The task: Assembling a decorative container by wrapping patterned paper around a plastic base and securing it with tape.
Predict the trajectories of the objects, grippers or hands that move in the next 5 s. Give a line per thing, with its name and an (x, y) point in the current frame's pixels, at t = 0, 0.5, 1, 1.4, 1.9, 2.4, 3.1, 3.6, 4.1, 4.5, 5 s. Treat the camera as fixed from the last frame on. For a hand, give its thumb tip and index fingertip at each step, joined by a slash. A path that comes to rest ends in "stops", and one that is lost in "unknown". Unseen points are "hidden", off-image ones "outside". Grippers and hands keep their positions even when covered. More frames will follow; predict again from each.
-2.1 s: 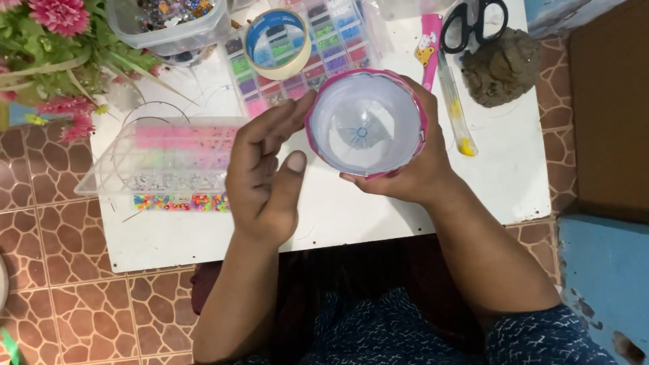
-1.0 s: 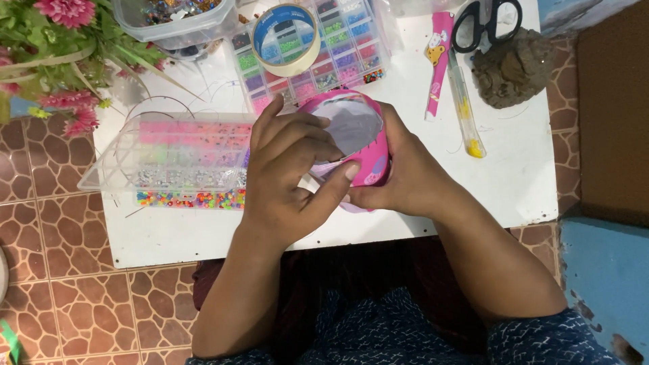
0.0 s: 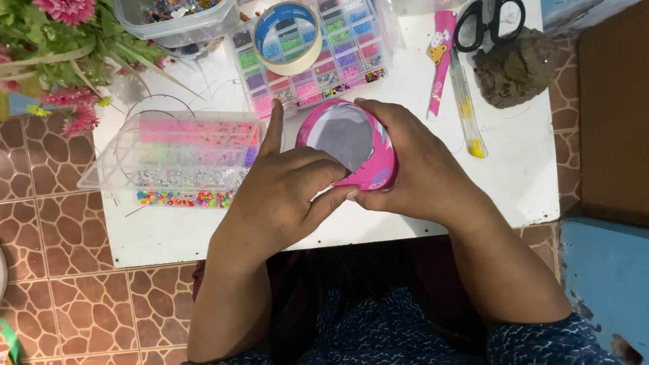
plastic container wrapped in pink patterned paper: (350, 147) (341, 131) (367, 98) (194, 69) (150, 47) (262, 54) (324, 82) (334, 65) (351, 73) (352, 74) (327, 65)
roll of masking tape with blue core: (288, 38) (288, 38) (288, 38) (288, 37) (289, 37) (304, 135) (306, 194) (314, 185) (330, 194) (328, 192) (330, 169)
left hand: (357, 194)/(346, 181) (353, 175)/(330, 179) (340, 148)/(340, 119) (194, 151)/(184, 149) (132, 130)/(114, 84) (186, 141)/(189, 95) (231, 145)/(246, 115) (255, 121)/(267, 100) (304, 122)/(302, 122) (303, 117)/(303, 120) (268, 112)/(273, 106)
right hand: (350, 199)/(359, 105) (340, 190)/(364, 101) (368, 144)/(358, 151) (442, 123)/(440, 102) (327, 51)/(308, 27) (348, 97)/(343, 97) (397, 153)/(385, 136) (353, 163)/(336, 138) (371, 189)/(349, 162) (365, 167)/(354, 162) (386, 143)/(377, 137)

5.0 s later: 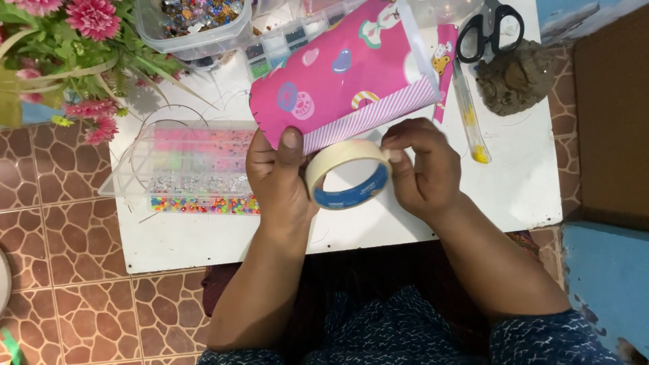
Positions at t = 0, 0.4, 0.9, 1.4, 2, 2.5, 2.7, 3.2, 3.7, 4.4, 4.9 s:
plastic container wrapped in pink patterned paper: (345, 76) (333, 80) (341, 93) (354, 90) (351, 74) (393, 122) (411, 174) (441, 231) (451, 218) (449, 184) (439, 167)
roll of masking tape with blue core: (348, 174) (344, 175) (346, 172) (358, 167) (361, 159) (357, 174) (360, 173) (368, 170) (367, 175) (357, 149) (350, 138)
black-handled scissors: (491, 39) (491, 39) (491, 39) (491, 39) (491, 39) (491, 39) (491, 39) (491, 39) (491, 39) (470, 33) (511, 69)
left hand: (289, 120)/(292, 115) (282, 121)/(284, 116) (316, 172)/(307, 166) (327, 163)/(320, 162) (317, 140)/(318, 128) (335, 163)/(339, 148) (338, 194)/(349, 179) (391, 252)/(356, 245) (419, 260)/(408, 258) (407, 223)/(414, 223) (393, 219)/(405, 218)
right hand: (398, 149)/(389, 143) (385, 150)/(385, 142) (381, 149)/(375, 147) (394, 133)/(391, 134) (423, 127)/(417, 127) (408, 145)/(407, 120) (419, 149)/(411, 134) (405, 147)/(403, 148) (454, 91)/(440, 97) (472, 36)/(507, 13) unknown

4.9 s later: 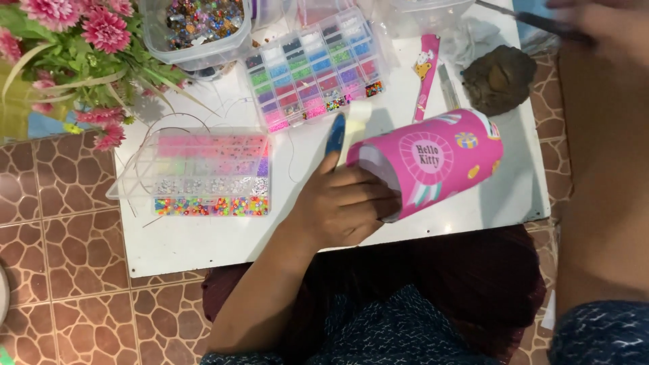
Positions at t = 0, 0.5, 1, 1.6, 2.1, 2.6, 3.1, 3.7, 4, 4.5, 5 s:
plastic container wrapped in pink patterned paper: (428, 162) (430, 173) (443, 206) (447, 224) (445, 223) (415, 206) (328, 108) (329, 93) (340, 95) (400, 135) (403, 197)
roll of masking tape with blue core: (345, 137) (347, 143) (355, 162) (364, 171) (363, 173) (341, 169) (324, 153) (306, 136) stops
black-handled scissors: (487, 70) (552, 124) (462, 150) (451, 166) (448, 169) (436, 150) (440, 157) (438, 168) stops
small piece of masking tape: hidden hidden hidden hidden hidden hidden hidden hidden hidden (537, 70) (361, 160)
left hand: (387, 212)/(398, 212) (387, 216)/(399, 218) (396, 254)/(407, 242) (395, 265)/(408, 257) (395, 266)/(406, 256) (386, 242)/(384, 241) (305, 181)/(279, 207) (297, 162)/(296, 149) (314, 162)/(313, 151) (371, 182)/(370, 176) (384, 207)/(365, 142)

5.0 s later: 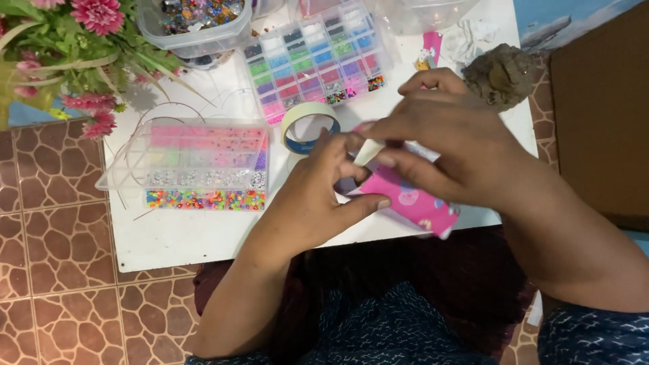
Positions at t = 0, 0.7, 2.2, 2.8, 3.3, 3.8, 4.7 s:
plastic container wrapped in pink patterned paper: (408, 191) (382, 188) (381, 211) (377, 211) (378, 197) (373, 198) (378, 214)
small piece of masking tape: (368, 152) (389, 178) (368, 191) (371, 184) (375, 183) (370, 187) (374, 184)
left hand: (388, 201)/(371, 134) (383, 200)/(381, 175) (383, 205)/(367, 100) (384, 207)/(357, 98) (384, 201)/(356, 103) (380, 200)/(363, 109) (375, 182)/(362, 170)
right hand: (377, 159)/(365, 136) (409, 173)/(393, 180) (375, 196)/(356, 174) (374, 194)/(357, 168) (381, 190)/(369, 173) (376, 195)/(366, 177) (390, 205)/(381, 172)

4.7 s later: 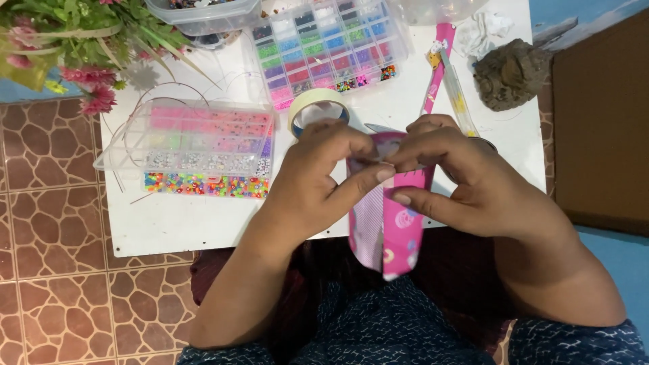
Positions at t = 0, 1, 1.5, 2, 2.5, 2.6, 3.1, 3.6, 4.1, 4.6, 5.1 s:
plastic container wrapped in pink patterned paper: (389, 205) (390, 142) (390, 130) (368, 113) (348, 104) (354, 106) (397, 107) (381, 106) (382, 111) (383, 116) (384, 122)
small piece of masking tape: (387, 174) hidden hidden (364, 87) (312, 61) (325, 56) (364, 52) (365, 44) (367, 49) (369, 58) hidden
left hand: (389, 172)/(375, 159) (366, 151)/(358, 158) (363, 145)/(364, 138) (369, 134)/(311, 61) (319, 99)/(283, 50) (323, 101)/(287, 55) (426, 210)/(369, 80) (386, 156)/(382, 151) (391, 161)/(383, 158) (396, 163)/(388, 159) (401, 180)/(392, 151)
right hand: (401, 197)/(395, 162) (391, 190)/(428, 79) (387, 187)/(427, 66) (383, 161)/(418, 70) (375, 186)/(354, 149) (386, 173)/(362, 147) (428, 121)/(412, 109) (418, 131)/(400, 122) (416, 149)/(400, 138) (407, 153)/(396, 142) (404, 151)/(395, 140)

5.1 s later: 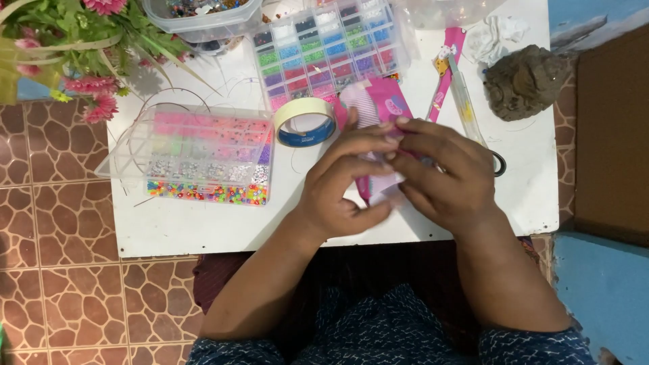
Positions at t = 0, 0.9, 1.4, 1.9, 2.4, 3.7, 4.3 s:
plastic container wrapped in pink patterned paper: (379, 137) (414, 190) (421, 199) (408, 203) (395, 202) (421, 236) (407, 244)
left hand: (396, 198)/(386, 168) (398, 213)/(360, 142) (414, 215)/(384, 137) (388, 224)/(367, 146) (368, 248)/(359, 142) (390, 274)/(399, 194) (368, 284)/(395, 196)
right hand: (398, 168)/(391, 155) (488, 162)/(430, 119) (488, 172)/(416, 129) (497, 189)/(413, 130) (429, 189)/(423, 164) (503, 193)/(404, 217) (461, 226)/(417, 220)

